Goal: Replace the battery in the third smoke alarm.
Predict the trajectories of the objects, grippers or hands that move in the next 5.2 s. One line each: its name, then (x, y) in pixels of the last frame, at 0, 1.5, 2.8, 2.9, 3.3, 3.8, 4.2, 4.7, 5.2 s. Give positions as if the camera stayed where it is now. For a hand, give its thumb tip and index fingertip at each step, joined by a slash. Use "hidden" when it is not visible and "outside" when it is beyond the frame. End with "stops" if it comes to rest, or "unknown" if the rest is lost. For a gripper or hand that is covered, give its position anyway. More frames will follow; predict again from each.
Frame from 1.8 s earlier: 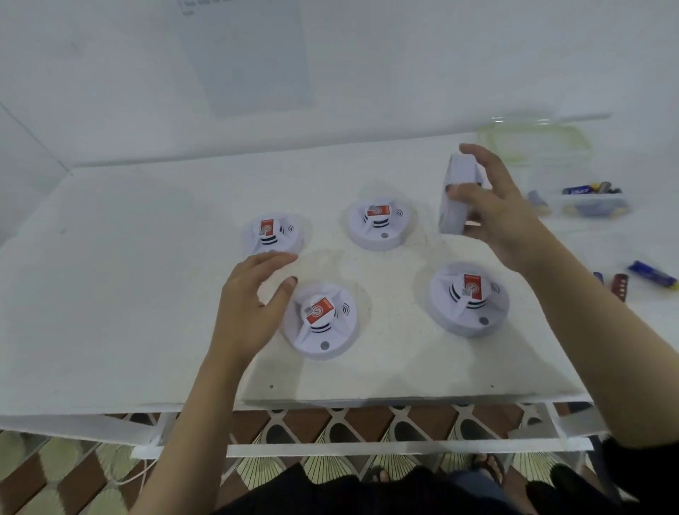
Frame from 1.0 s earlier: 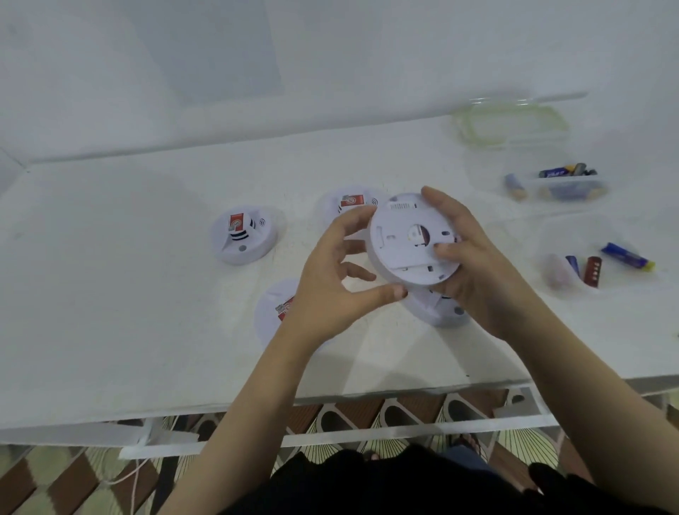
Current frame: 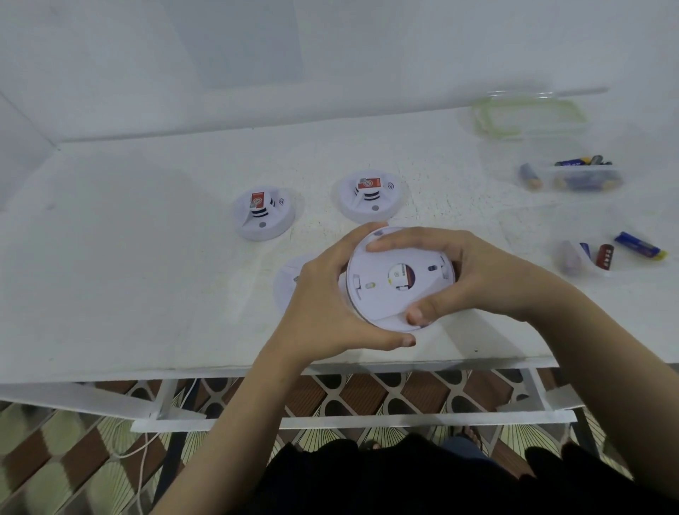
white round smoke alarm: (399, 278) (401, 252) (519, 187) (533, 186) (577, 183) (601, 190) (619, 178) (619, 180) (605, 178)
white mounting plate: (401, 277) (424, 232) hidden hidden hidden (484, 199) stops
dark blue and red battery: hidden hidden (535, 190) (547, 189) (592, 181) (620, 185) (638, 171) (646, 169) (643, 262)
dark blue and red battery: hidden hidden (525, 191) (536, 190) (578, 188) (601, 194) (617, 180) (618, 183) (601, 181)
left hand: (405, 336)/(389, 231) (406, 294)/(403, 212) (538, 239)/(507, 145) (551, 238)/(521, 146) (602, 224)/(562, 143) (621, 225)/(595, 153) (645, 213)/(600, 141) (646, 213)/(599, 144) (636, 210)/(590, 146)
right hand: (411, 320)/(373, 255) (436, 258)/(425, 210) (564, 188)/(549, 145) (580, 182)/(562, 150) (602, 177)/(609, 158) (626, 178)/(645, 159) (655, 169)/(658, 136) (663, 163)/(673, 146) outside/(655, 169)

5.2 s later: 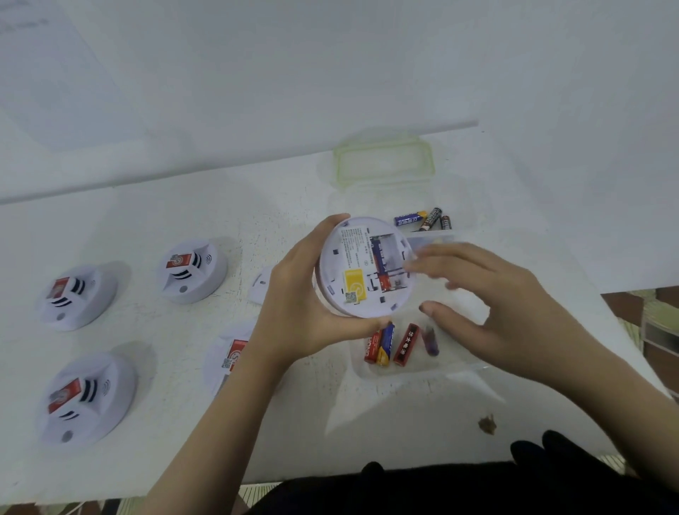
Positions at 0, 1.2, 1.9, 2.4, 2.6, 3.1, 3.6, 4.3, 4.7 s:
white round smoke alarm: (365, 268) (368, 265) (343, 244) (349, 214) (350, 205) (362, 172) (375, 150) (374, 131) (345, 131)
dark blue and red battery: (380, 263) (396, 269) (435, 347) stops
black and silver battery: (431, 219) (431, 219) (431, 219) (424, 217) (416, 212) (402, 131) (406, 133) (405, 119) (374, 115)
left hand: (391, 308)/(356, 228) (393, 308)/(356, 219) (373, 290)/(319, 205) (375, 253)/(331, 171) (376, 244)/(334, 166) (391, 212)/(345, 125) (408, 202)/(363, 89) (412, 176)/(359, 55) (387, 182)/(326, 71)
right hand: (424, 301)/(401, 263) (405, 292)/(392, 249) (431, 267)/(410, 237) (422, 216)/(412, 226) (417, 214)/(410, 212) (411, 120)/(410, 106) (409, 109)/(394, 97) (419, 105)/(390, 80) (427, 122)/(405, 84)

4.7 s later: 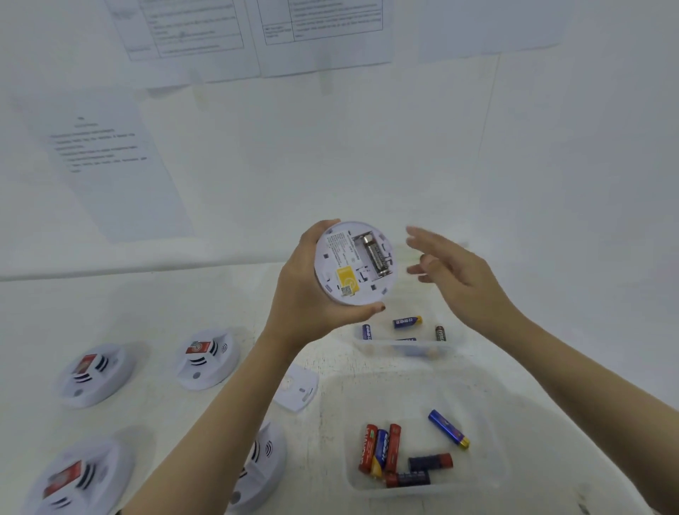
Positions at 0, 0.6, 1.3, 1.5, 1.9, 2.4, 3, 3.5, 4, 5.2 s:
white round smoke alarm: (354, 263) (339, 283) (356, 293) (351, 294) (348, 302) (315, 317) (197, 316) (151, 328) (165, 327) (153, 337)
white mounting plate: (297, 388) (297, 388) (297, 388) (297, 388) (297, 388) (297, 388) (297, 388) (296, 380) (215, 325) (188, 333)
black and silver battery: (377, 255) (359, 273) (372, 270) (366, 272) (371, 284) (337, 300) (211, 307) (160, 320) hidden hidden
black and silver battery: (440, 333) (412, 314) (366, 283) (362, 286) (364, 298) (326, 310) (204, 311) (155, 322) hidden hidden
left hand: (385, 303)/(344, 222) (369, 319)/(332, 248) (381, 328)/(347, 253) (378, 329)/(349, 259) (375, 340)/(335, 257) (343, 364)/(301, 272) (214, 363)/(190, 281) (165, 376)/(152, 290) (161, 376)/(165, 288) (151, 392)/(159, 293)
right hand: (418, 258)/(401, 231) (439, 318)/(437, 321) (370, 292)/(375, 288) (365, 307)/(359, 296) (365, 310)/(343, 281) (330, 324)/(313, 291) (284, 298)/(263, 297) (273, 394)/(294, 369) (172, 358)/(182, 299) (119, 366)/(143, 303)

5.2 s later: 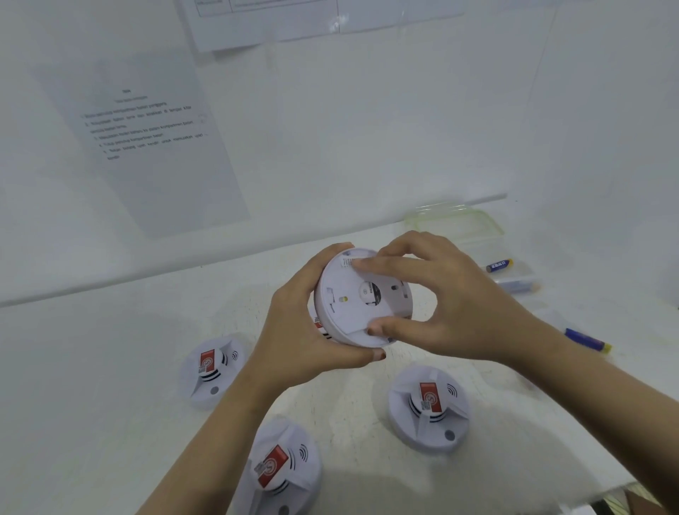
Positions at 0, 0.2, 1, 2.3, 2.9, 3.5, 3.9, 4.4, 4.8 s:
white round smoke alarm: (361, 297) (361, 299) (376, 288) (362, 335) stops
left hand: (376, 350)/(355, 253) (377, 351)/(356, 254) (391, 343)/(355, 244) (370, 387)/(344, 303) (371, 386)/(344, 301) (371, 385)/(346, 302) (370, 387)/(342, 303) stops
right hand: (370, 322)/(354, 263) (364, 322)/(356, 264) (398, 288)/(378, 251) (372, 368)/(366, 297) (371, 368)/(367, 295) (372, 367)/(367, 293) (384, 345)/(368, 297) stops

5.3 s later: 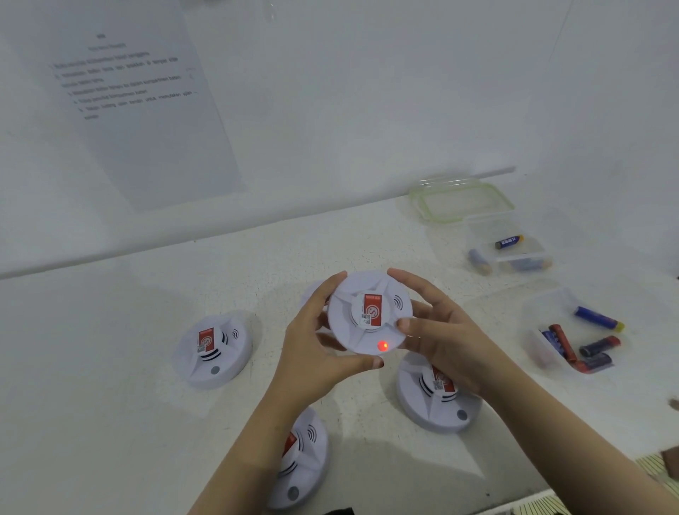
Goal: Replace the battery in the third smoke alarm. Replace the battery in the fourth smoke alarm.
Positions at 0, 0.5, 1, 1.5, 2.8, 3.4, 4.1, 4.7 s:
white round smoke alarm: (369, 312) (369, 313) (369, 312) (368, 310) (409, 292) hidden hidden (414, 285)
white round smoke alarm: (312, 295) (312, 295) (312, 295) (312, 295) (346, 304) (373, 280) (375, 304) (369, 323)
white mounting plate: hidden hidden hidden hidden hidden (382, 276) (376, 300) (372, 318)
left hand: (388, 362)/(348, 277) (385, 364)/(349, 277) (386, 360)/(349, 278) (384, 359)/(350, 277) (370, 337)/(359, 265) (392, 322)/(351, 251) (392, 364)/(368, 253) (380, 375)/(367, 272)
right hand: (397, 325)/(383, 276) (399, 331)/(382, 277) (401, 331)/(383, 278) (399, 326)/(384, 280) (432, 289)/(430, 263) (407, 274)/(392, 244) (368, 343)/(349, 273) (375, 361)/(336, 297)

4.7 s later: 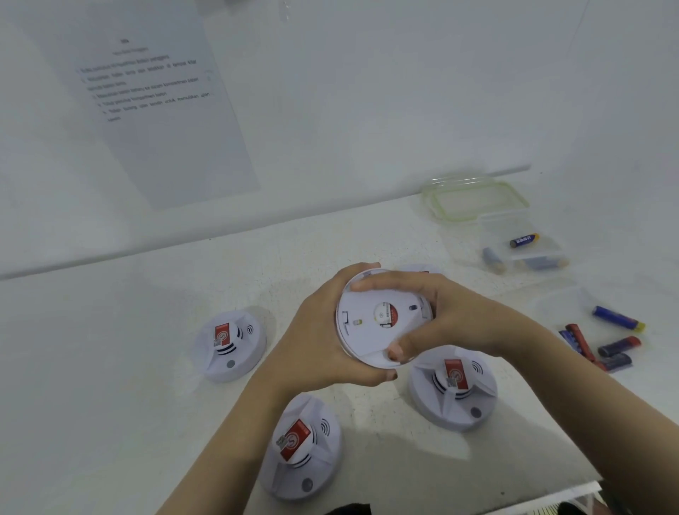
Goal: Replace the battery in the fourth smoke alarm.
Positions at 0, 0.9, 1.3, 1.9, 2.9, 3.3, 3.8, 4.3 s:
white round smoke alarm: (383, 317) (338, 326) (319, 325) (311, 303) (502, 290) (569, 277) (578, 278) (602, 286)
white mounting plate: (385, 314) (348, 319) (344, 283) (374, 342) stops
black battery: hidden hidden (342, 328) (334, 296) (511, 281) (586, 265) (633, 319) hidden
left hand: (393, 370)/(381, 268) (351, 374)/(349, 284) (333, 373)/(323, 288) (340, 347)/(308, 264) (517, 338)/(530, 246) (582, 328)/(580, 230) (602, 325)/(579, 237) (631, 330)/(577, 244)
right hand: (389, 356)/(350, 293) (350, 353)/(326, 289) (350, 316)/(333, 261) (364, 307)/(352, 279) (496, 288)/(515, 266) (585, 270)/(603, 250) (630, 300)/(608, 270) (630, 309)/(588, 268)

